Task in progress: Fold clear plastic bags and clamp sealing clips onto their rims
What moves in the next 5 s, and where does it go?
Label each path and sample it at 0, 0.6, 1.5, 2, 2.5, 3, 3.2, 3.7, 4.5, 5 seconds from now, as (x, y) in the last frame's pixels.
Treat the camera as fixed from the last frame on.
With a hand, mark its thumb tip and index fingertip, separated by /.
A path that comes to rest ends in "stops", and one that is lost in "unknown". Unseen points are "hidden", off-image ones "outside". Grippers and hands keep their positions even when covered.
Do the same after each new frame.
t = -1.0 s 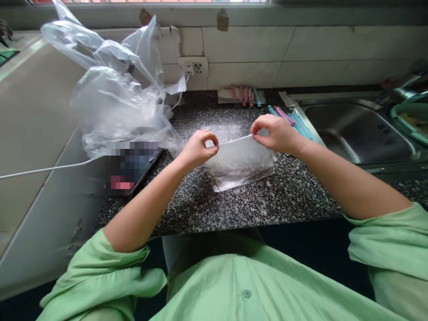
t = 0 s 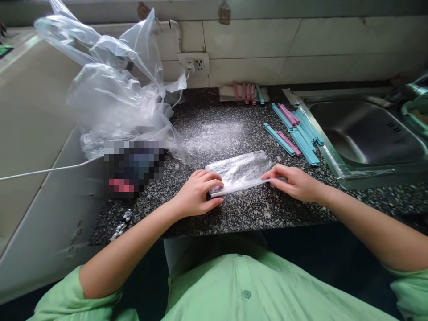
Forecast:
clear plastic bag: (239, 172) (236, 163) (233, 166) (241, 163) (235, 172) (231, 173) (227, 175) (235, 186) (227, 188) (228, 184)
left hand: (222, 200)/(224, 188) (212, 172)/(207, 156) (224, 186)/(224, 181) (238, 166)/(236, 168) (210, 141)/(207, 147) (214, 147)/(208, 152) (213, 148)/(207, 151) (228, 151)/(226, 154) (237, 161)/(237, 167) (233, 157)/(235, 161)
right hand: (270, 180)/(275, 183) (254, 149)/(256, 144) (248, 170)/(247, 172) (243, 168)/(245, 164) (246, 172)/(250, 180) (241, 175)/(243, 181) (240, 181)/(243, 184) (241, 157)/(244, 162) (245, 156)/(246, 157) (239, 161)/(241, 165)

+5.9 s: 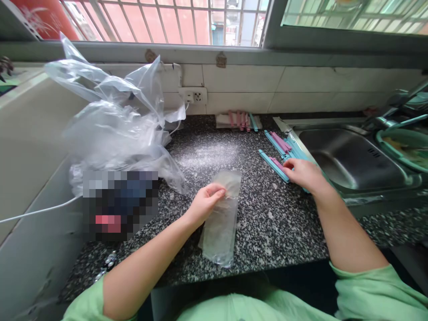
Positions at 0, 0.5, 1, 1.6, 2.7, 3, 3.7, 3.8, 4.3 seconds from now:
clear plastic bag: (221, 219) (221, 221) (220, 224) (220, 225) (221, 226) (221, 229) (220, 226) stops
pink sealing clip: (278, 164) (280, 167) (238, 185) (235, 192) (231, 192) (232, 193) (232, 191) (232, 191) (237, 188)
left hand: (230, 191)/(227, 194) (228, 190)/(227, 189) (228, 192)/(228, 190) (231, 196)/(230, 195) (222, 182)/(222, 194) stops
right hand: (282, 169)/(281, 170) (283, 173)/(286, 176) (250, 190)/(246, 191) (247, 189)/(247, 198) (242, 197)/(241, 196) (242, 197)/(239, 197) (243, 197)/(237, 192) (243, 197)/(237, 191) (250, 192)/(245, 189)

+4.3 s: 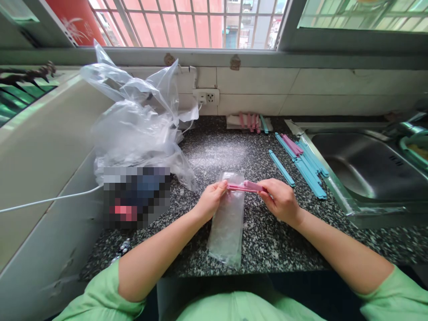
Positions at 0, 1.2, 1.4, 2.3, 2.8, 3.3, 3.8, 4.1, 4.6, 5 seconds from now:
clear plastic bag: (227, 221) (225, 213) (225, 215) (224, 214) (227, 214) (227, 214) (234, 225) (230, 225) stops
pink sealing clip: (246, 187) (261, 180) (261, 182) (260, 183) (261, 185) (271, 175) (257, 185) (254, 188) stops
left hand: (231, 180)/(231, 192) (223, 174)/(225, 184) (222, 173)/(224, 185) (222, 174)/(223, 184) (231, 180)/(229, 184) (234, 185)/(231, 183) (241, 192)/(242, 193) (240, 188)/(239, 192) (237, 186)/(237, 189) (237, 186)/(236, 188)
right hand: (259, 192)/(254, 189) (265, 184)/(263, 179) (265, 184)/(262, 178) (260, 188)/(259, 182) (260, 186)/(259, 183) (268, 177)/(268, 175) (258, 188)/(258, 185) (254, 190)/(254, 188) (254, 193)/(254, 188) (256, 194)/(256, 191)

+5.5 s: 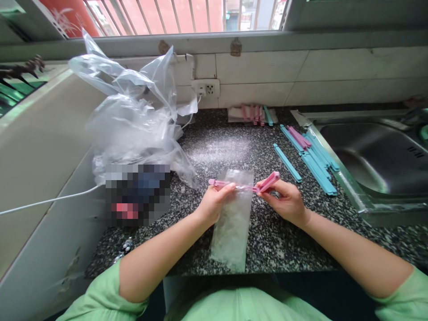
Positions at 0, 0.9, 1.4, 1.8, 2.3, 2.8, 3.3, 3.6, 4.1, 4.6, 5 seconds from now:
pink sealing clip: (255, 188) (250, 188) (246, 187) (247, 183) (245, 181) (242, 181) (238, 183) (240, 185) (244, 188) stops
right hand: (260, 192)/(258, 191) (260, 196)/(253, 188) (262, 194)/(253, 188) (263, 190)/(255, 184) (262, 190)/(258, 179) (261, 190)/(254, 184) (260, 192)/(251, 186) (259, 193)/(251, 187) (254, 195)/(256, 197) stops

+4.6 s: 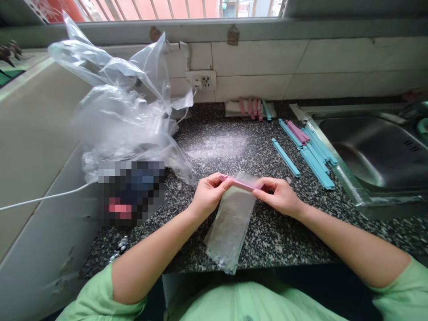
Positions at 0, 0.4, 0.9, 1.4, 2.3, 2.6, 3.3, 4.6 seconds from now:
clear plastic bag: (231, 224) (233, 223) (249, 189) (247, 193) (236, 185) (231, 178) (232, 195) (236, 139)
pink sealing clip: (241, 185) (241, 182) (260, 156) (257, 158) (221, 158) (213, 156) (225, 166) (245, 121)
left hand: (235, 179)/(232, 185) (237, 179)/(233, 183) (242, 192)/(227, 202) (244, 206)/(228, 213) (216, 161)/(211, 165) (209, 157)/(205, 163) (219, 165)/(216, 167) (229, 140)/(229, 137)
right hand: (252, 191)/(255, 194) (253, 189)/(255, 192) (270, 168)/(272, 172) (269, 168)/(269, 171) (246, 193)/(251, 198) (254, 192)/(261, 200) (256, 179)/(256, 173) (254, 131)/(255, 131)

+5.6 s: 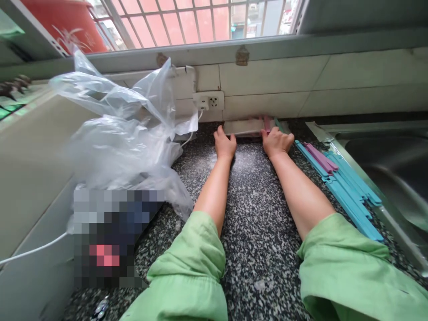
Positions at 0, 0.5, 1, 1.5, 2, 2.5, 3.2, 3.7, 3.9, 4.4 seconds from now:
clear plastic bag: hidden hidden (132, 161) (123, 150) (250, 202) (267, 229) (251, 239) (242, 276) (240, 277) (246, 267)
left hand: (232, 135)/(225, 125) (227, 155)/(226, 146) (110, 154)/(94, 141) (86, 134)/(82, 141) (242, 227)/(239, 235) (239, 226)/(238, 204) (188, 255)/(187, 252) (186, 316)/(186, 310) (185, 294)/(187, 290) (196, 283)/(191, 281)
right hand: (264, 130)/(273, 133) (246, 148)/(250, 149) (149, 149)/(161, 147) (163, 154)/(167, 159) (291, 202)/(289, 200) (309, 227)/(301, 231) (376, 230)/(365, 232) (303, 241)/(289, 242) (287, 248)/(290, 255) (293, 240)/(298, 242)

